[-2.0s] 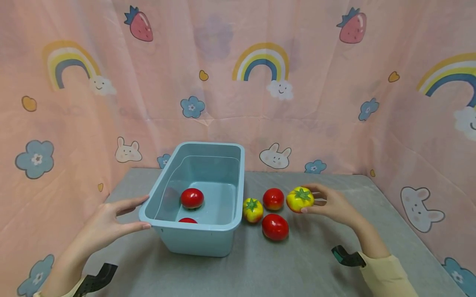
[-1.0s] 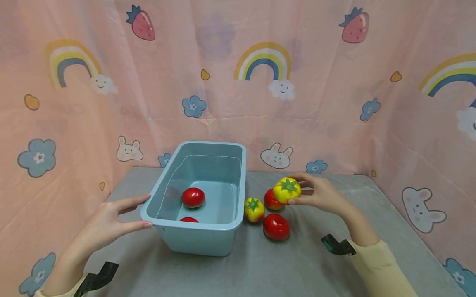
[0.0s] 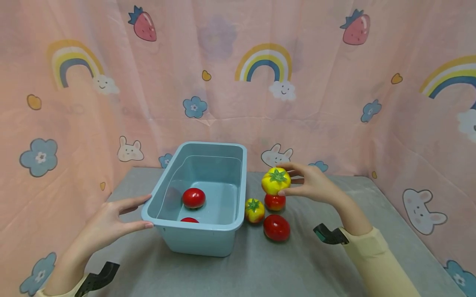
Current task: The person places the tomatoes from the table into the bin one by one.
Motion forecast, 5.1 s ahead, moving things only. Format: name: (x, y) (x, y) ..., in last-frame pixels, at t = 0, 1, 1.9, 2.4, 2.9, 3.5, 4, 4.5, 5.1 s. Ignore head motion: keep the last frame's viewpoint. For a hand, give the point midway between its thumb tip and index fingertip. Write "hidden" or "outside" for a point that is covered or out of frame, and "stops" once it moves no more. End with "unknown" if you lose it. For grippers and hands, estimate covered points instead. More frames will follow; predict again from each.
yellow and red tomato: (276, 181) (255, 173) (244, 169) (238, 167) (231, 165) (216, 221) stops
right hand: (284, 179) (263, 171) (252, 167) (246, 165) (239, 163) (240, 161) (253, 167) (264, 173) (275, 180)

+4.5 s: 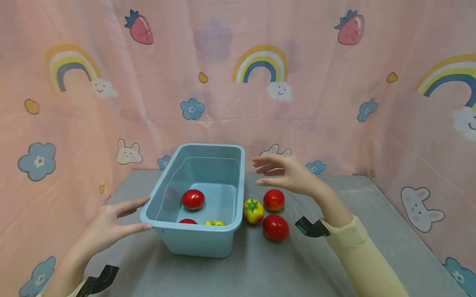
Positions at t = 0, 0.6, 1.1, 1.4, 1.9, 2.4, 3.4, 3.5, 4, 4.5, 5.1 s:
right hand: (261, 173) (272, 180) (281, 186) (284, 192) (286, 199) (288, 206) (284, 220) (284, 221) (281, 224) stops

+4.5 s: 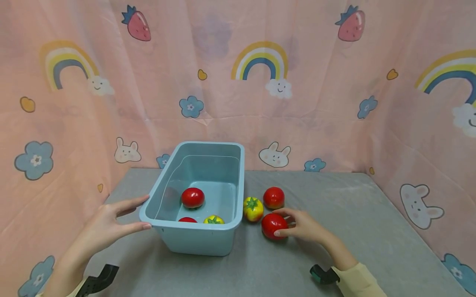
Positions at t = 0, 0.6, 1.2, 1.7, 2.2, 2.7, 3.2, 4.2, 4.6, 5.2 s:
red and yellow tomato: (275, 226) (275, 226) (276, 224) (276, 221) (278, 216) (278, 211) (277, 203) (271, 188) (268, 180) (261, 173)
right hand: (280, 222) (280, 222) (281, 220) (282, 217) (284, 212) (284, 208) (283, 201) (276, 185) (273, 179) (267, 172)

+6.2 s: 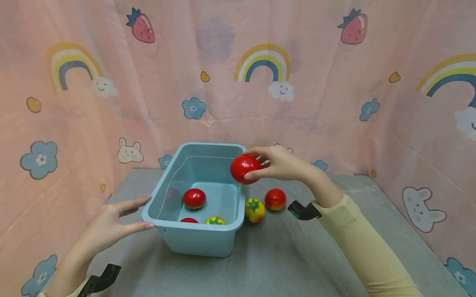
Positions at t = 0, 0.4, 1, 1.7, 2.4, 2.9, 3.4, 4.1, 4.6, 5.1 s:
red and yellow tomato: (245, 169) (239, 167) (230, 165) (213, 187) stops
right hand: (252, 167) (247, 164) (236, 161) (243, 164) (258, 172) (266, 175) (272, 178) (280, 181) (282, 183) (284, 186)

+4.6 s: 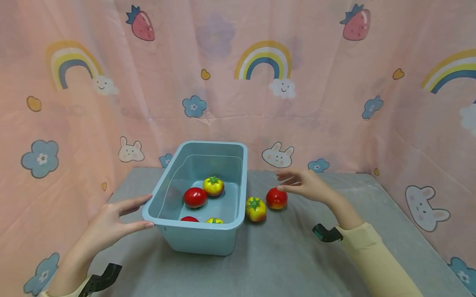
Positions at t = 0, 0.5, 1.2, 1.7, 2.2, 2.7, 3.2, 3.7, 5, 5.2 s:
right hand: (283, 182) (286, 185) (289, 188) (286, 190) (279, 191) (276, 193) (277, 193) (281, 191) (288, 190) (289, 190)

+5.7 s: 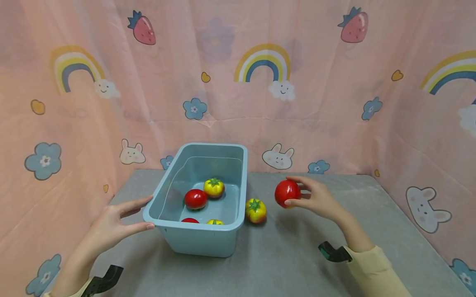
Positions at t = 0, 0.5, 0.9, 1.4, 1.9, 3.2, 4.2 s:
red tomato with yellow underside: (287, 194) (289, 190) (287, 187) (284, 182) (276, 176) (247, 169) (226, 168)
right hand: (292, 190) (293, 187) (292, 184) (289, 178) (282, 173) (252, 164) (230, 163)

